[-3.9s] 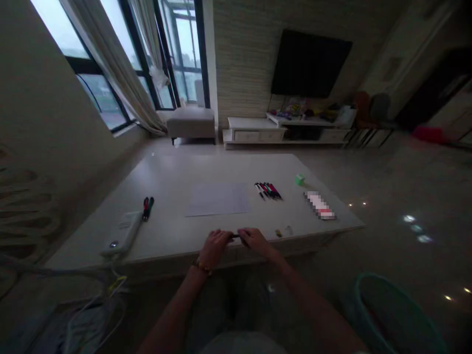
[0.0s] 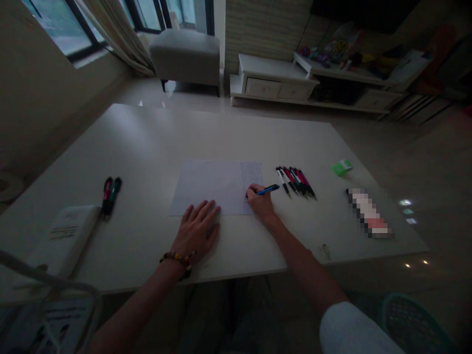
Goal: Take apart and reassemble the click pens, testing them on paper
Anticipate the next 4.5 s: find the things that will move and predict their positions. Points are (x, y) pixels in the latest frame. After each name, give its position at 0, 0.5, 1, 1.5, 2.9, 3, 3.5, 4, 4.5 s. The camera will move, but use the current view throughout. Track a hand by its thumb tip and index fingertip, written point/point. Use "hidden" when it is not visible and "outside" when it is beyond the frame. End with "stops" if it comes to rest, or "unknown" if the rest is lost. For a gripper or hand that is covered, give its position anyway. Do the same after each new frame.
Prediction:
blue click pen: (265, 190) (266, 191) (257, 182) (283, 183) (284, 188) stops
green click pen (barrel): (115, 194) (115, 194) (115, 194) (115, 194) (148, 187) (165, 192) (223, 239) (240, 244) (241, 252)
right hand: (250, 192)/(248, 197) (251, 191)/(248, 195) (251, 186)/(257, 168) (284, 192)/(289, 182) (295, 219)/(293, 215) (287, 224)/(282, 224) outside/(223, 326) (293, 311)/(278, 288) (263, 267)/(262, 284)

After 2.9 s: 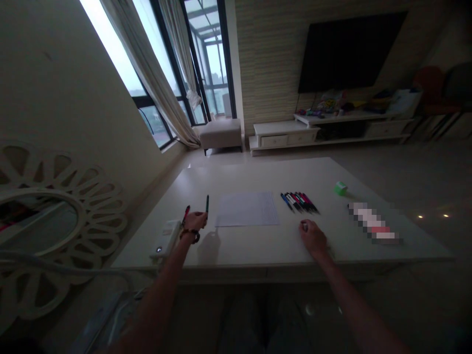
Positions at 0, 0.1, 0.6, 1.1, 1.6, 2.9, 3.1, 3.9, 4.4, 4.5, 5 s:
green click pen (barrel): (207, 206) (216, 207) (247, 220) (255, 222) (258, 236) (259, 236) (258, 239) (256, 240) (257, 235) (256, 237) (258, 232)
left hand: (210, 214)/(210, 220) (216, 216)/(217, 222) (248, 240)/(248, 237) (240, 244)/(240, 234) (256, 244)/(258, 237) (255, 242)/(259, 243) (257, 240)/(259, 248) (258, 239)/(260, 249) (250, 245)/(256, 244) (250, 244)/(255, 245) (254, 238)/(257, 235)
right hand: (301, 225)/(301, 224) (291, 225)/(290, 228) (246, 249)/(248, 250) (275, 237)/(272, 236) (266, 230)/(270, 247) (260, 228)/(264, 243) (259, 228)/(262, 243) (258, 229)/(260, 243) (260, 227)/(261, 241) (258, 228)/(261, 241) (266, 225)/(268, 242)

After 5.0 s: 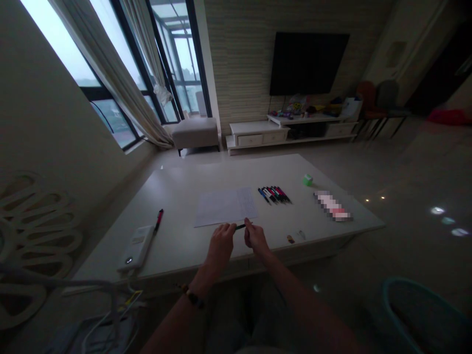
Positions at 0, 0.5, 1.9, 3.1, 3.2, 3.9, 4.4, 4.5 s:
green click pen (barrel): (238, 227) (238, 229) (233, 232) (233, 232) (232, 233) (221, 231) (216, 235) (215, 235)
left hand: (234, 233)/(237, 229) (234, 234)/(238, 232) (231, 235)/(233, 233) (231, 237)/(233, 233) (230, 237)/(233, 234) (223, 236)/(228, 226) (223, 234)/(226, 233) (222, 234)/(224, 234)
right hand: (245, 219)/(247, 234) (245, 220)/(243, 233) (235, 229)/(238, 232) (236, 229)/(238, 230) (236, 229)/(238, 230) (246, 224)/(248, 222) (249, 225)/(250, 223) (254, 222)/(255, 220)

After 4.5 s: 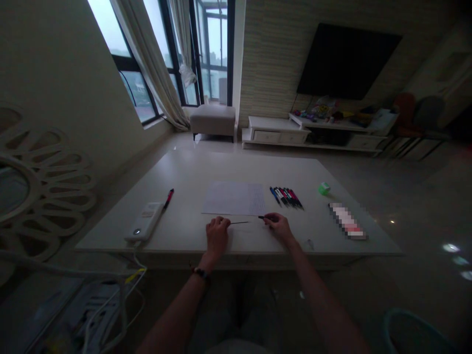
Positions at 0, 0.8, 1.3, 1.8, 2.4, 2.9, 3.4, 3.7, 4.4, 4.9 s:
black pen grip section: (263, 217) (251, 218) stops
thin pen ink refill: (240, 222) (238, 227) (239, 226) (238, 226) (250, 230) (251, 230) (251, 230) (251, 230) (246, 227) (239, 226)
left hand: (229, 225)/(231, 225) (228, 227)/(230, 227) (228, 227)/(230, 227) (226, 228)/(229, 228) (239, 227)/(240, 221) (181, 285)/(188, 278) unknown
right hand: (264, 220)/(264, 218) (247, 227)/(246, 226) (249, 229)/(248, 228) (255, 223)/(254, 220) (273, 230)/(270, 229) (295, 251)/(292, 239) (300, 254)/(297, 242) (302, 257)/(298, 243) (253, 228)/(253, 228) (246, 227)/(247, 227)

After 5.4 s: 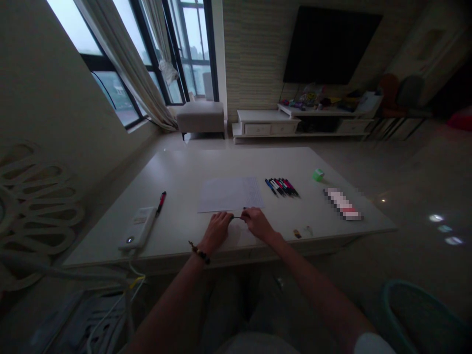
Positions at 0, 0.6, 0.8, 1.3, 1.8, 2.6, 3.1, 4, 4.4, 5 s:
green click pen (barrel): (228, 217) (223, 210) (226, 212) (229, 212) (229, 212) (231, 213) (230, 212) (230, 212) (234, 213) (239, 213)
thin pen ink refill: (237, 217) (231, 205) (235, 210) (239, 209) (239, 209) (240, 212) (240, 210) (240, 210) hidden hidden
left hand: (229, 222)/(235, 219) (226, 211)/(229, 208) (230, 214)/(233, 210) (232, 215)/(236, 213) (232, 215)/(236, 214) (234, 216)/(237, 215) (232, 216)/(235, 214) (232, 216)/(236, 215) (237, 217)/(239, 210) (237, 216)/(240, 212)
right hand: (242, 218)/(242, 218) (255, 215)/(254, 210) (251, 215)/(251, 215) (249, 210)/(246, 208) (248, 210)/(244, 209) (244, 214)/(242, 205) (260, 210)/(260, 209) (256, 209)/(257, 209) (246, 211)/(246, 211) (246, 204)/(248, 218)

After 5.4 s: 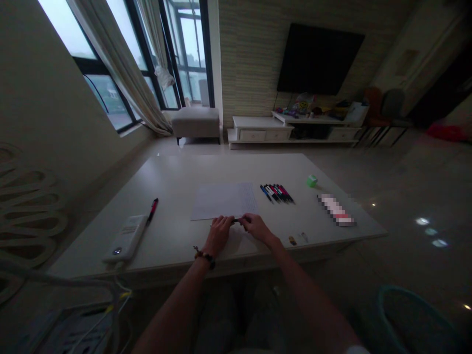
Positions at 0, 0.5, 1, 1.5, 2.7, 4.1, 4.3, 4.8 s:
green click pen (barrel): (235, 220) (234, 221) (233, 221) (234, 220) (235, 221) (269, 202) (261, 200) (255, 188)
left hand: (232, 225)/(235, 221) (233, 225)/(235, 221) (232, 225)/(234, 223) (233, 225)/(234, 223) (234, 225)/(235, 224) (230, 220)/(232, 212) stops
right hand: (238, 218)/(241, 226) (241, 213)/(244, 227) (239, 216)/(241, 224) (240, 214)/(244, 227) (241, 216)/(244, 227) (278, 188)/(271, 196) (272, 184)/(267, 196) (264, 176)/(260, 185)

